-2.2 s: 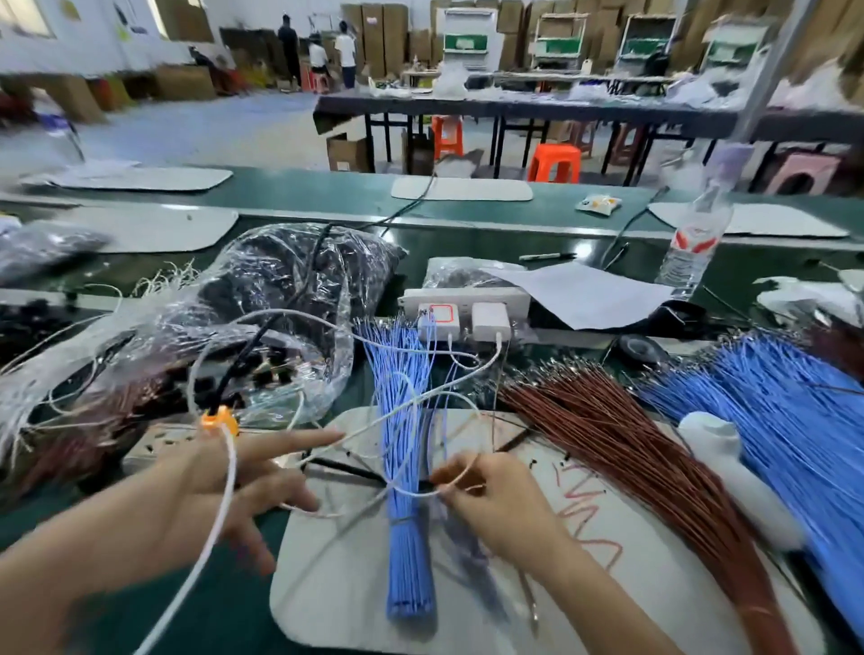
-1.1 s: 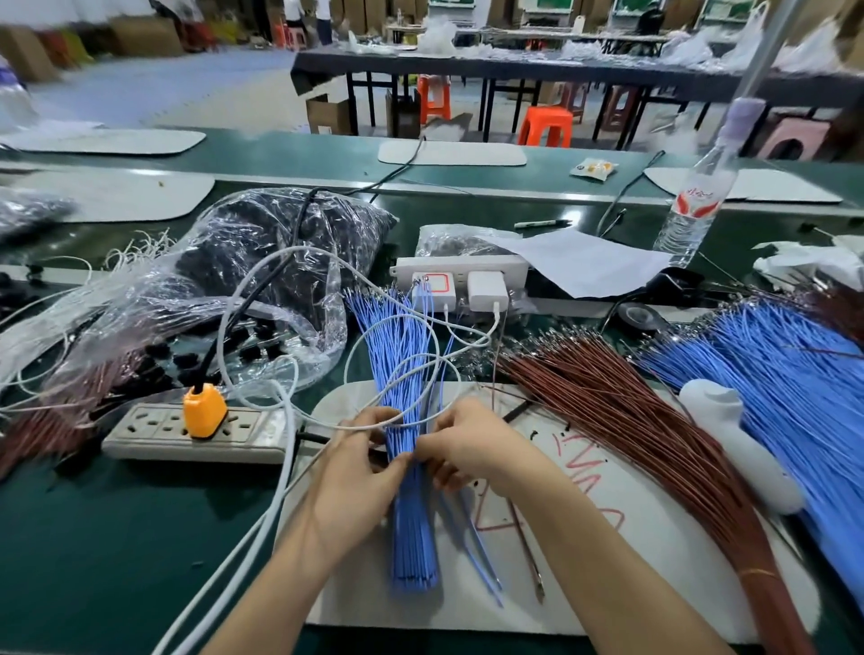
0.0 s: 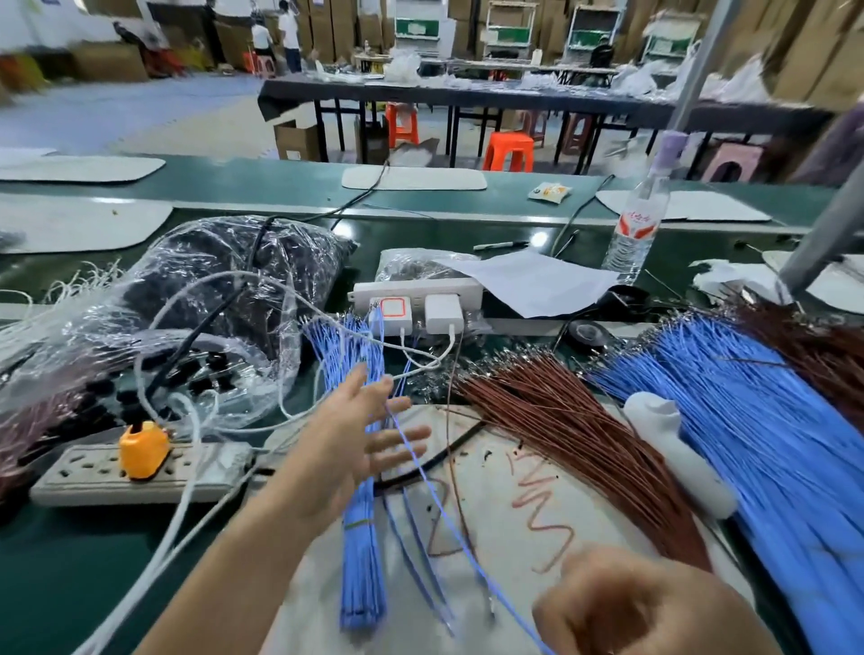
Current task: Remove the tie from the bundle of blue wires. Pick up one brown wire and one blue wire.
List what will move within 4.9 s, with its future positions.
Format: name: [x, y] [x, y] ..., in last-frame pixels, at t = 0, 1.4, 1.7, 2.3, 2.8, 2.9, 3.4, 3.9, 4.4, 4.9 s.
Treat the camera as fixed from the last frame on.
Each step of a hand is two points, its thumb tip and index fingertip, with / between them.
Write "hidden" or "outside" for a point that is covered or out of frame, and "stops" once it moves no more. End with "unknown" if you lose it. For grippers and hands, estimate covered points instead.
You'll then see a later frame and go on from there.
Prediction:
single blue wire: [448, 524] [559, 234] [541, 350] [594, 341] [615, 360] [704, 327] [710, 315] [593, 375] [561, 402] [569, 408]
single brown wire: hidden [557, 263] [482, 370] [603, 369] [618, 419] [721, 379] [687, 347] [564, 394] [547, 411] [569, 421]
left hand: [390, 385]/[375, 361] [504, 394]/[508, 398] [442, 376]/[458, 390] [422, 425]/[477, 419] [566, 474]/[594, 481] [580, 473]/[611, 482] [588, 481]/[620, 484] [491, 482]/[509, 491] [461, 476]/[472, 470] [462, 477]/[465, 476]
right hand: outside/[541, 652] [579, 248]/[585, 254] [549, 364]/[538, 377] [628, 361]/[619, 366] [621, 385]/[602, 409] [690, 351]/[664, 377] [699, 314]/[660, 293] [556, 371]/[508, 369] [513, 398]/[481, 417] [501, 425]/[492, 427]

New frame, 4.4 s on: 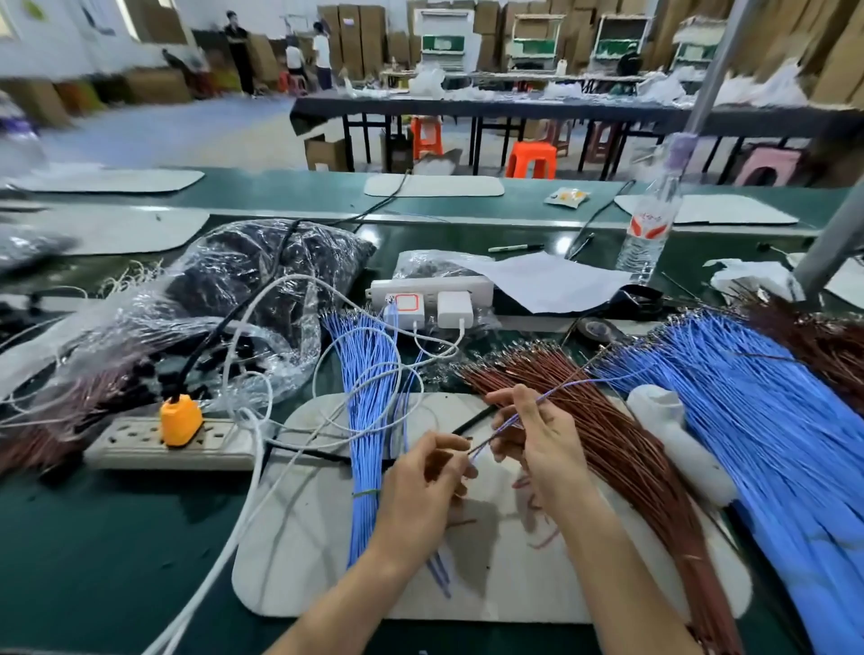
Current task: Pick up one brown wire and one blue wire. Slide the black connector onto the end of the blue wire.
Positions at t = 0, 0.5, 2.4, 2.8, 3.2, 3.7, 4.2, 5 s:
single blue wire: [560, 386] [568, 392] [566, 403] [585, 404] [574, 410] [581, 399] [577, 383] [573, 364]
single brown wire: [547, 394] [567, 404] [544, 401] [574, 404] [574, 413] [581, 401] [577, 385] [578, 368]
small black connector: hidden hidden hidden hidden hidden [477, 377] [461, 394] [473, 401]
right hand: [514, 382]/[485, 400] [503, 407]/[495, 410] [486, 428]/[493, 415] [488, 428]/[495, 419] [499, 415]/[507, 398] [498, 405]/[508, 381] [503, 385]/[516, 366] [505, 392]/[509, 384]

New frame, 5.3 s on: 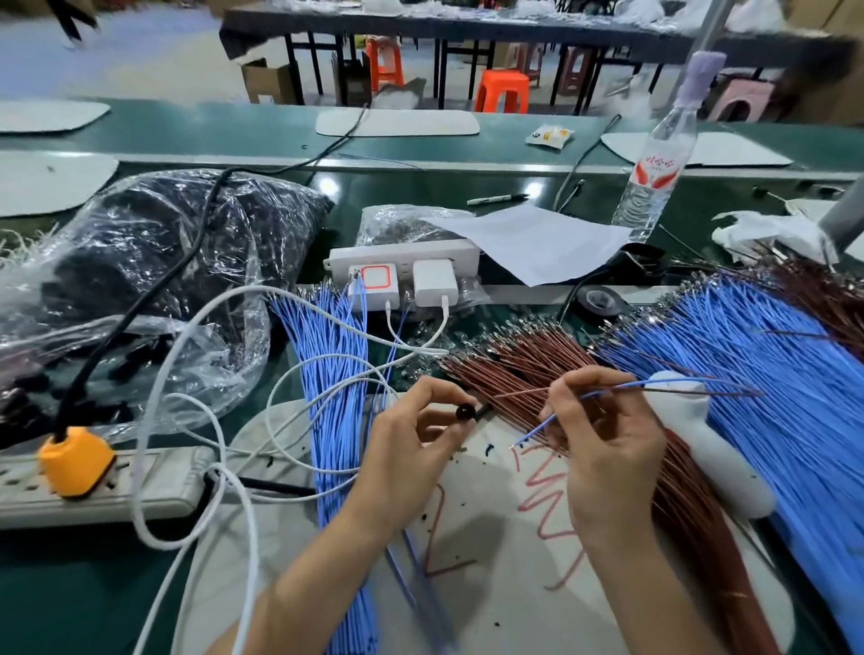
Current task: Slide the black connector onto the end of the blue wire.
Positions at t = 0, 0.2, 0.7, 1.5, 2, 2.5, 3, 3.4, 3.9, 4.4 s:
single blue wire: [610, 389] [600, 392] [595, 387] [565, 367] [578, 366] [605, 322] [609, 347] [594, 364] [574, 377] [576, 371]
single brown wire: [621, 389] [607, 398] [609, 393] [572, 362] [556, 382] [388, 323] [324, 379] [340, 404] [328, 400] [330, 397]
small black connector: [466, 412] [466, 413] [471, 418] [483, 409] [492, 412] [578, 378] [560, 385] [540, 390] [520, 404] [519, 407]
left hand: [472, 423]/[473, 406] [475, 424]/[473, 408] [480, 427]/[483, 410] [458, 414]/[471, 400] [466, 420]/[477, 419] [139, 307]/[176, 289] [502, 403]/[525, 351] [516, 400]/[523, 396] [503, 406]/[511, 395] [504, 411]/[512, 396]
right hand: [550, 380]/[566, 382] [522, 398]/[532, 398] [520, 396]/[531, 397] [488, 419]/[486, 397] [498, 411]/[500, 393] [593, 368]/[601, 363] [558, 373]/[570, 369] [526, 399]/[541, 382] [507, 404]/[518, 393] [507, 410]/[517, 401]

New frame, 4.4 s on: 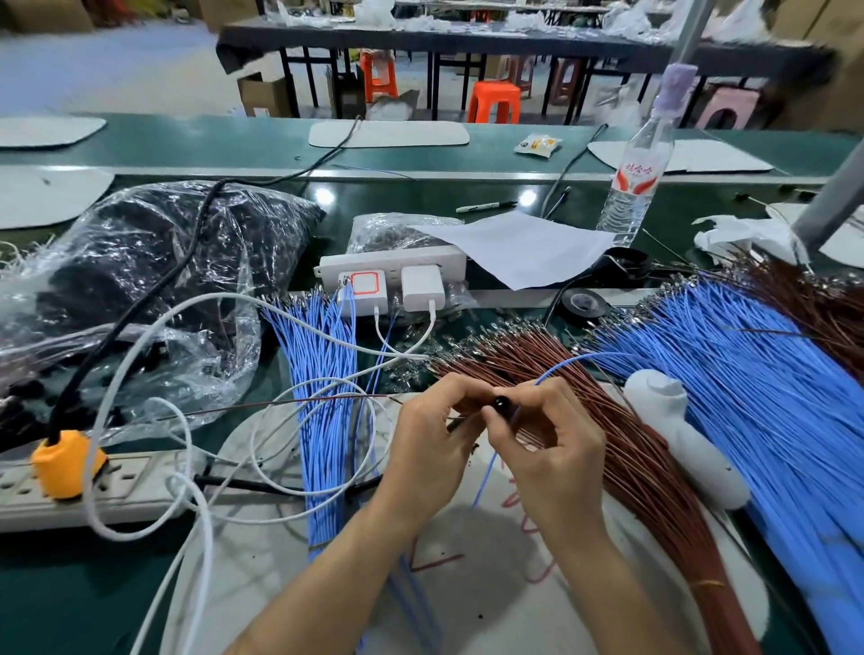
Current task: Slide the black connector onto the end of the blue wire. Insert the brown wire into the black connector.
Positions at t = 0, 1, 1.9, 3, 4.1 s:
single blue wire: [553, 369] [555, 372] [552, 366] [595, 366] [581, 522]
single brown wire: [317, 398] [311, 402] [315, 434] [334, 455] [334, 460]
small black connector: [501, 405] [501, 404] [482, 394] stops
left hand: [487, 410]/[494, 395] [487, 411]/[493, 404] [482, 405]/[494, 370] [498, 414]/[512, 399] [493, 406]/[508, 374]
right hand: [488, 408]/[497, 398] [484, 407]/[500, 397] [489, 408]/[482, 394] [522, 385]/[520, 385] [515, 403]/[506, 408]

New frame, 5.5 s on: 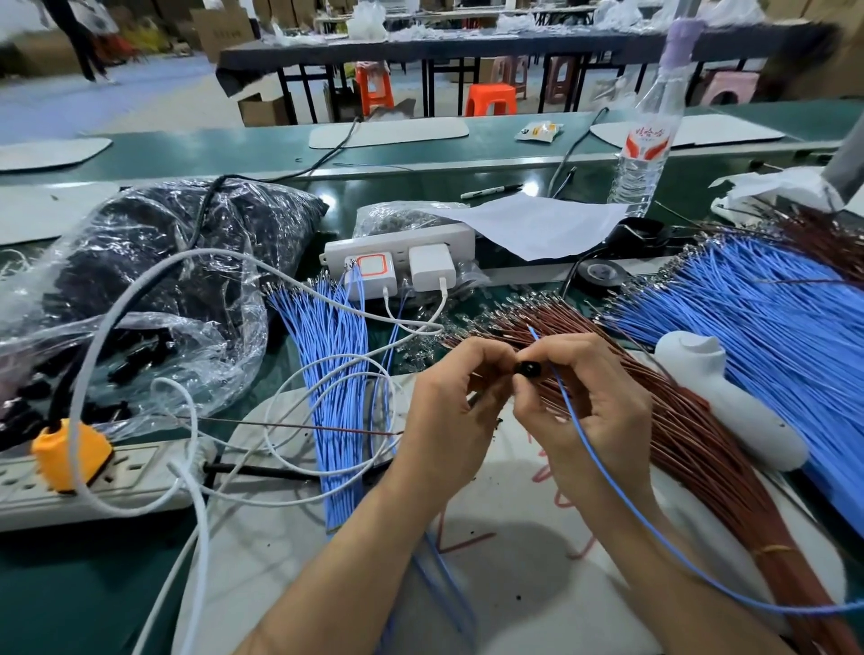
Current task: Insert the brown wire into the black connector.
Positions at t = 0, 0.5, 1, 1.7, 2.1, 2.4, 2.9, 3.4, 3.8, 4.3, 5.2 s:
single blue wire: hidden hidden [629, 520] [704, 434] [688, 445] [697, 446] [723, 433] [695, 451] [688, 446] [685, 446] [659, 459]
single brown wire: [344, 429] [347, 429] [341, 433] [347, 437] [345, 449] [347, 457] [347, 467] [349, 467] [353, 452] [349, 449] [346, 446]
small black connector: [528, 369] [534, 377] [509, 354] [503, 363] [506, 366] [508, 369] [514, 374] [514, 370] [529, 357] [530, 362] [513, 365]
left hand: [507, 379]/[519, 366] [507, 386]/[527, 373] [508, 371]/[518, 338] [506, 373]/[513, 348] [509, 380]/[516, 354] [511, 380]/[517, 357] [516, 386]/[524, 356] [517, 374]/[515, 355] [500, 369]/[513, 358] [504, 369]/[513, 365] [509, 374]/[526, 351]

